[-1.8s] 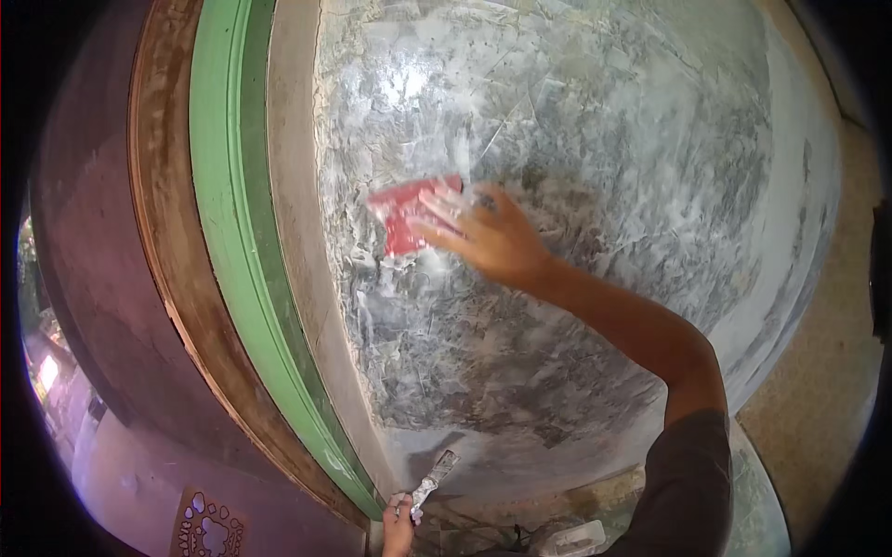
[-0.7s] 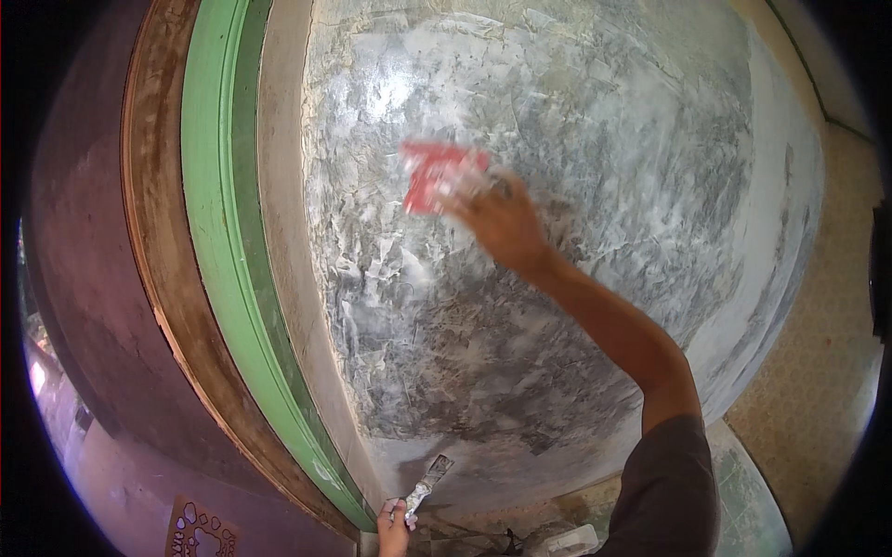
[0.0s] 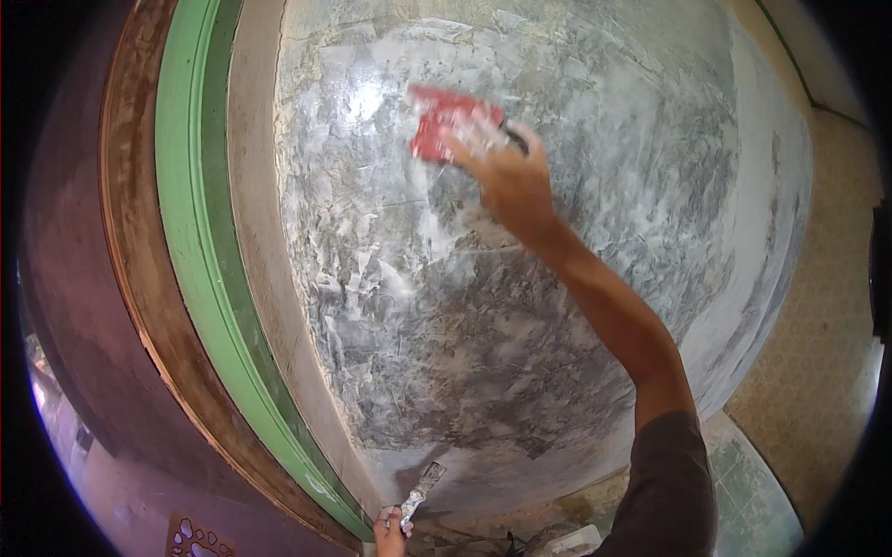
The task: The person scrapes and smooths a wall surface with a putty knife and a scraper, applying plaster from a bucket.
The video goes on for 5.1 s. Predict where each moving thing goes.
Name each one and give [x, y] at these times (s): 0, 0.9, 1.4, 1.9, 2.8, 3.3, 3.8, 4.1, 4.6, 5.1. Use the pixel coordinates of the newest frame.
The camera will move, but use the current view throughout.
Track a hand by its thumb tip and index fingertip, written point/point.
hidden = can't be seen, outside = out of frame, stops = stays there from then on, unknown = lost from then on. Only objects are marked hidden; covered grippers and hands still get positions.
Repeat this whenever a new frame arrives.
red plastic scraper: [453, 125] [445, 133] [461, 138] [422, 192] [467, 80] [414, 182] [446, 174] [440, 231] [449, 211] [439, 248]
right hand: [479, 162]/[443, 140] [484, 154]/[444, 133] [494, 166]/[451, 147] [451, 204]/[415, 198] [498, 119]/[461, 91] [443, 205]/[404, 200] [473, 203]/[438, 197] [469, 257]/[437, 255] [479, 237]/[445, 230] [469, 268]/[438, 265]

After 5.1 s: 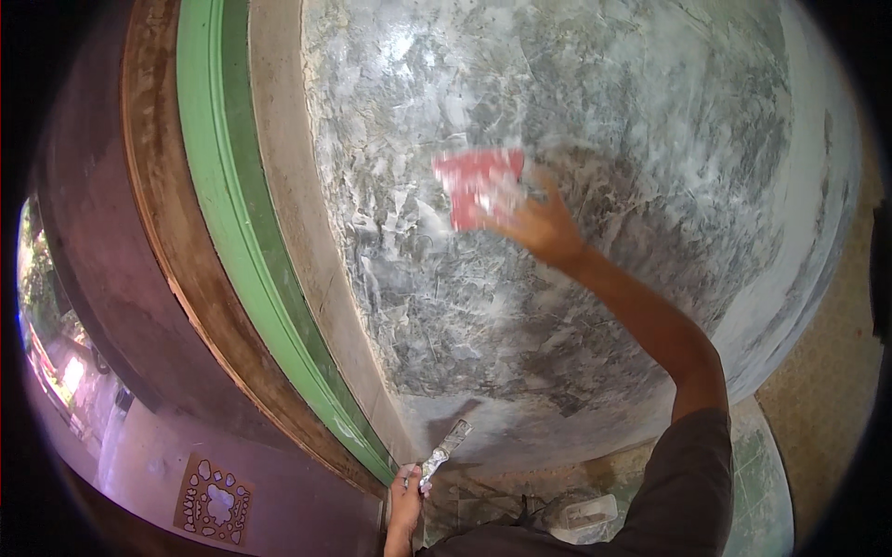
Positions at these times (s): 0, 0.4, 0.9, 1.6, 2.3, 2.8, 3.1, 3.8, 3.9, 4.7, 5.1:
red plastic scraper: [481, 187] [492, 179] [454, 298] [474, 306] [484, 281] [448, 275] [432, 293] [404, 197] [408, 224] [398, 293] [368, 183]
metal putty knife: [442, 453] [433, 450] [437, 465] [425, 489] [428, 482] [437, 474] [427, 479] [410, 465] [414, 464] [407, 473] [399, 472]
left hand: [417, 469]/[423, 469] [408, 470]/[416, 470] [413, 482]/[421, 482] [398, 505]/[408, 508] [405, 500]/[413, 502] [412, 493]/[422, 495] [405, 499]/[413, 499] [387, 486]/[397, 488] [389, 485]/[398, 488] [385, 494]/[396, 494] [377, 494]/[388, 493]
right hand: [512, 209]/[479, 204] [519, 206]/[486, 198] [477, 309]/[448, 309] [492, 348]/[468, 342] [506, 309]/[481, 295] [474, 304]/[444, 293] [459, 323]/[428, 316] [432, 247]/[394, 238] [434, 265]/[399, 258] [433, 313]/[399, 314] [401, 223]/[358, 222]

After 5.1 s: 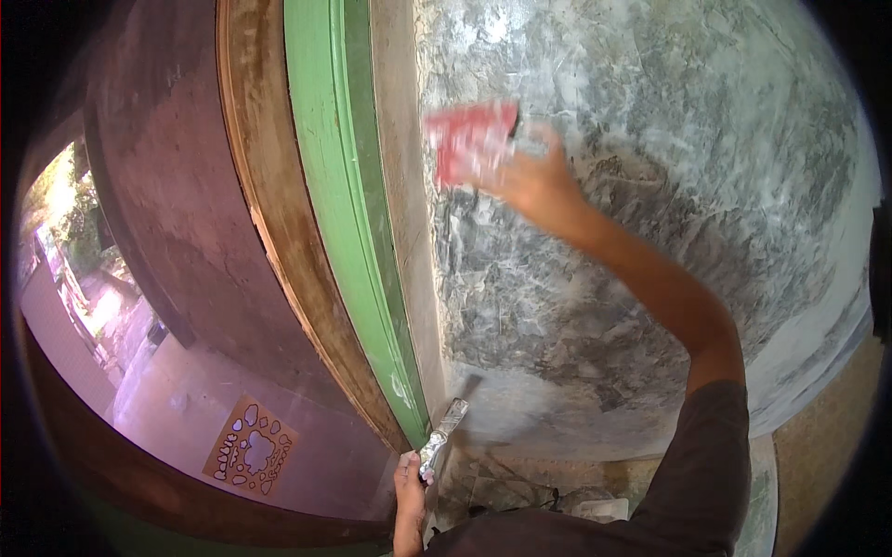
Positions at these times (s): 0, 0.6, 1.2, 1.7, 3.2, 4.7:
red plastic scraper: [471, 141] [474, 292] [495, 172] [506, 216] [527, 339] [538, 332]
metal putty knife: [440, 436] [441, 430] [446, 427] [439, 412] [465, 354] [480, 392]
left hand: [414, 455]/[425, 456] [413, 450]/[425, 451] [419, 448]/[431, 447] [407, 444]/[419, 437] [445, 403]/[442, 389] [456, 427]/[462, 420]
right hand: [498, 186]/[458, 177] [499, 315]/[465, 310] [522, 209]/[487, 190] [538, 228]/[535, 208] [548, 356]/[551, 341] [551, 357]/[551, 340]

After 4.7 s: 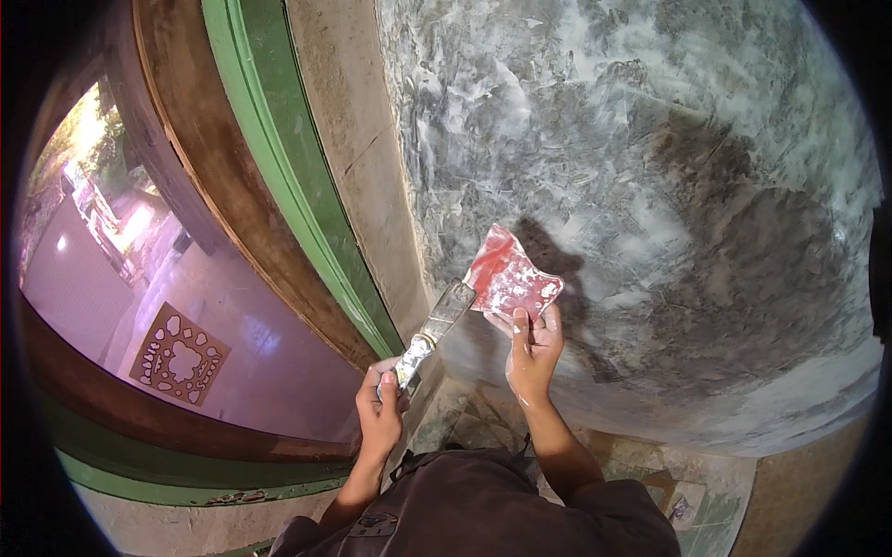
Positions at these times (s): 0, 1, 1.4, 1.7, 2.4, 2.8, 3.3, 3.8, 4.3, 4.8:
red plastic scraper: [510, 278] [487, 318] [498, 302] [531, 179] [455, 82] [448, 75] [468, 77] [466, 119] [453, 147] [457, 316]
metal putty knife: [429, 336] [414, 306] [387, 322] [375, 345] [385, 344] [393, 334] [401, 336] [385, 344] [370, 361] [366, 372]
left hand: [390, 371]/[403, 364] [385, 342]/[383, 323] [365, 358]/[360, 340] [355, 379]/[350, 362] [363, 377]/[361, 358] [366, 366]/[369, 352] [372, 370]/[376, 356] [358, 374]/[363, 359] [342, 390]/[350, 376] [341, 402]/[355, 391]
right hand: [520, 313]/[525, 292] [519, 337]/[514, 328] [527, 323]/[523, 309] [549, 226]/[552, 198] [484, 133]/[454, 101] [482, 121]/[445, 86] [505, 124]/[464, 90] [495, 163]/[464, 130] [485, 192]/[447, 158] [482, 349]/[477, 319]

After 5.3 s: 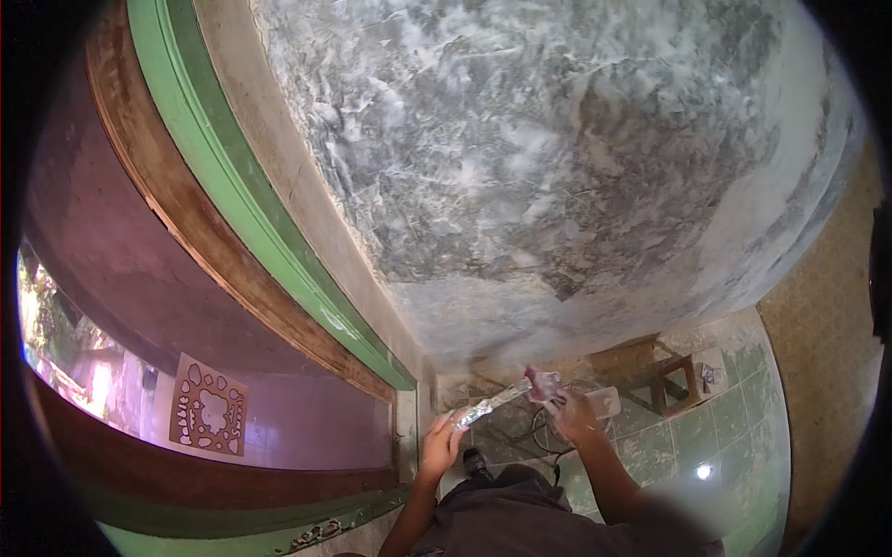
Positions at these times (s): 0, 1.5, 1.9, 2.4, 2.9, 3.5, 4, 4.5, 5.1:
red plastic scraper: [545, 389] [638, 461] [665, 416] [659, 433] [659, 454] [659, 457] [623, 423] [619, 409] [656, 370]
metal putty knife: [488, 405] [601, 465] [581, 448] [575, 419] [591, 409] [590, 411] [582, 423] [574, 428] [602, 421]
left hand: [464, 428]/[466, 411] [583, 484]/[589, 466] [570, 458]/[575, 442] [573, 433]/[565, 426] [594, 415]/[588, 408] [589, 411]/[580, 413] [576, 436]/[572, 433] [564, 448]/[560, 439] [589, 442]/[588, 446]
right hand: [555, 395]/[552, 386] [643, 470]/[642, 465] [670, 430]/[667, 427] [665, 443]/[663, 440] [668, 459]/[665, 456] [667, 462]/[664, 459] [632, 424]/[627, 422] [632, 413]/[625, 410] [668, 381]/[664, 372]

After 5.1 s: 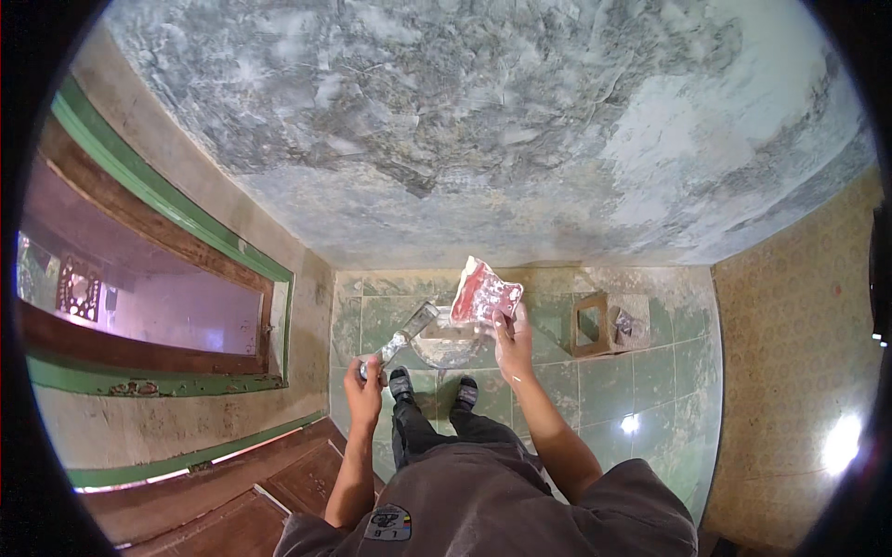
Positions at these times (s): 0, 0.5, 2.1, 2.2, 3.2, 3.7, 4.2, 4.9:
red plastic scraper: [485, 295] [493, 293] [524, 273] [524, 276] [526, 300] [502, 312] [435, 263] [191, 126]
metal putty knife: [400, 340] [431, 325] [420, 332] [422, 331] [450, 319] [441, 314] [331, 325] [244, 274]
left hand: [374, 359]/[379, 365] [393, 347]/[403, 349] [383, 363]/[387, 354] [383, 362]/[391, 356] [400, 343]/[415, 346] [408, 351]/[404, 336] [322, 361]/[315, 352] [224, 301]/[233, 301]
right hand: [498, 314]/[501, 301] [512, 318]/[513, 310] [540, 303]/[540, 289] [539, 304]/[539, 289] [543, 327]/[542, 308] [526, 327]/[522, 312] [464, 278]/[461, 266] [203, 120]/[206, 116]

